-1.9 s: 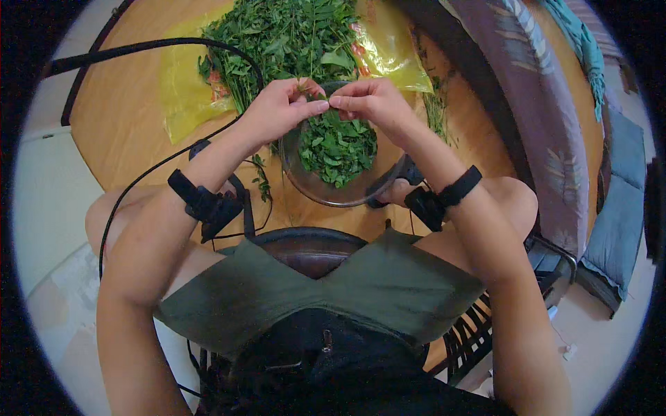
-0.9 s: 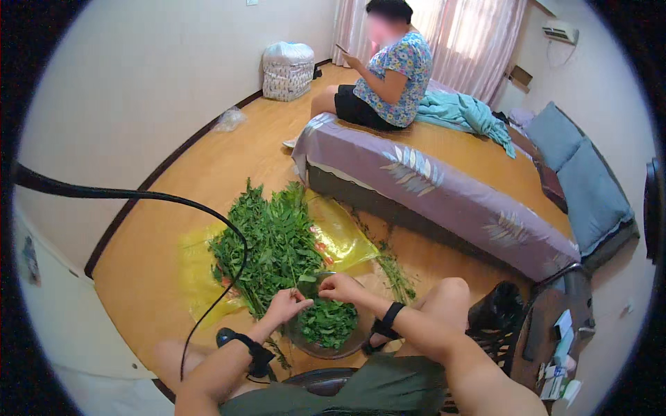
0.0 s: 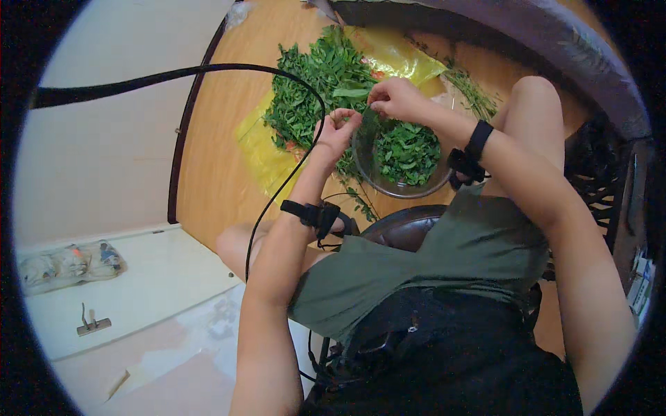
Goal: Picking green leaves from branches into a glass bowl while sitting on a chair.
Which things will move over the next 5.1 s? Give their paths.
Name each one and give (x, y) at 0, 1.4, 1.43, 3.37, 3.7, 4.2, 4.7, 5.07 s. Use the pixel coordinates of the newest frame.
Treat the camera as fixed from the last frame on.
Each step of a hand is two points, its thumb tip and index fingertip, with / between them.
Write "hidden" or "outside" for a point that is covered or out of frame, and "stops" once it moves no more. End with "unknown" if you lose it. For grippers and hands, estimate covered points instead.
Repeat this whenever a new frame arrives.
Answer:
thin leafy green branch: (355, 108) (345, 119) (344, 119) (350, 115) (345, 114) (342, 112) stops
left hand: (361, 116)/(357, 117) (336, 119)/(342, 124) (336, 119)/(342, 123) (348, 115)/(349, 115) (341, 114)/(343, 114) (338, 114)/(339, 112) (343, 111)/(345, 115) (340, 111)/(339, 111)
right hand: (373, 109)/(368, 104) (357, 122)/(351, 116) (357, 122)/(351, 116) (355, 116)/(356, 108) (359, 121)/(358, 110) (355, 120)/(355, 112) (355, 119)/(355, 108) (348, 122)/(352, 119)

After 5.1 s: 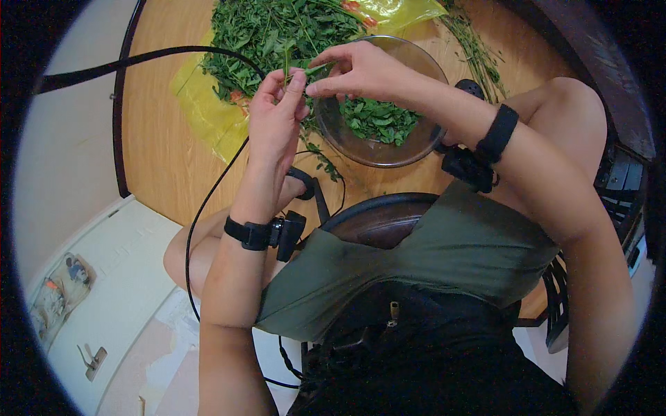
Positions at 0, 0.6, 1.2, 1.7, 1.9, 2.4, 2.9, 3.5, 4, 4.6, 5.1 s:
thin leafy green branch: (302, 66) (305, 64) (305, 66) (308, 68) (307, 66) (311, 66) (313, 65) (311, 68) (314, 75) (311, 73) (309, 76)
left hand: (300, 75)/(298, 71) (303, 74)/(303, 72) (302, 75)/(302, 72) (293, 70)/(306, 76) (286, 73)/(300, 87) (297, 73)/(308, 83) (298, 71)/(307, 78) (303, 73)/(308, 78) (309, 76)/(313, 85) (303, 72)/(309, 83) (301, 73)/(307, 81)
right hand: (313, 91)/(318, 80) (318, 76)/(321, 71) (321, 77)/(324, 64) (348, 75)/(346, 64) (334, 52)/(338, 44) (316, 69)/(326, 69) (322, 56)/(332, 61) (323, 64)/(324, 54) (325, 78)/(326, 70) (322, 80)/(324, 66) (330, 77)/(322, 66)

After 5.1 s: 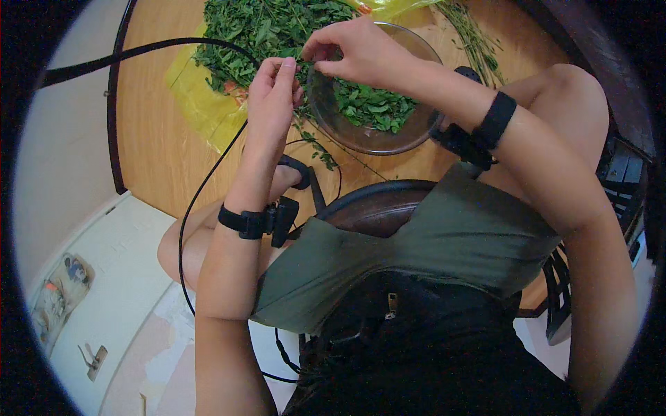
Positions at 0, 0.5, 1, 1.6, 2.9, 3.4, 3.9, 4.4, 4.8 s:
thin leafy green branch: (300, 62) (303, 63) (302, 65) (303, 65) (298, 67) (298, 68) (311, 67) (315, 63) (312, 61)
left hand: (291, 59)/(298, 67) (295, 59)/(301, 65) (295, 62)/(301, 64) (295, 63)/(301, 67) (277, 57)/(283, 67) (289, 59)/(298, 65) (302, 62)/(308, 69) (312, 67)/(315, 75) (303, 61)/(308, 71)
right hand: (321, 63)/(313, 52) (318, 69)/(314, 57) (315, 70)/(313, 57) (315, 66)/(313, 56) (337, 68)/(343, 63) (305, 81)/(313, 67) (325, 76)/(330, 64) (333, 76)/(336, 67) (349, 77)/(349, 66)

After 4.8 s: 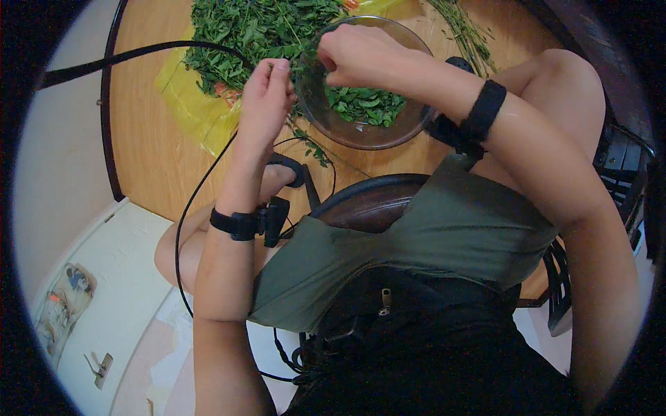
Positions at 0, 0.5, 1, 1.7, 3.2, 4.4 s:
thin leafy green branch: (297, 60) (290, 60) (287, 57) (290, 58) hidden (542, 4)
left hand: (287, 61)/(292, 70) (281, 61)/(286, 69) (271, 62)/(280, 70) (280, 59)/(286, 64) (252, 37)/(236, 23) (310, 55)/(299, 37)
right hand: (335, 74)/(335, 63) (320, 59)/(329, 52) (299, 52)/(301, 31) (299, 57)/(306, 52) (339, 12)/(340, 15) unknown

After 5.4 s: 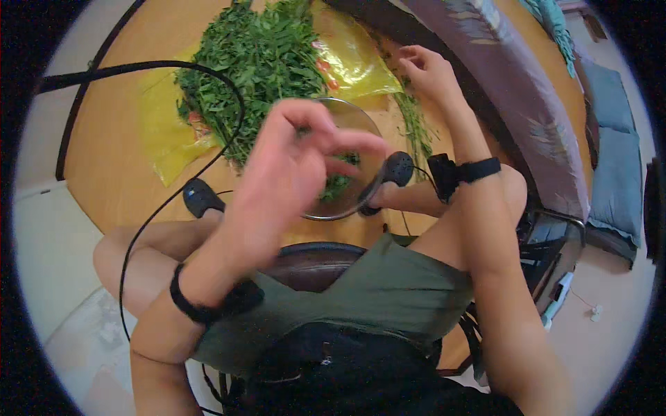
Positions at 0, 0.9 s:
glass bowl of leaves: (328, 159) (302, 160)
left hand: (317, 135)/(331, 119) (183, 413)/(189, 387)
right hand: (401, 58)/(404, 48) (296, 111)/(298, 105)

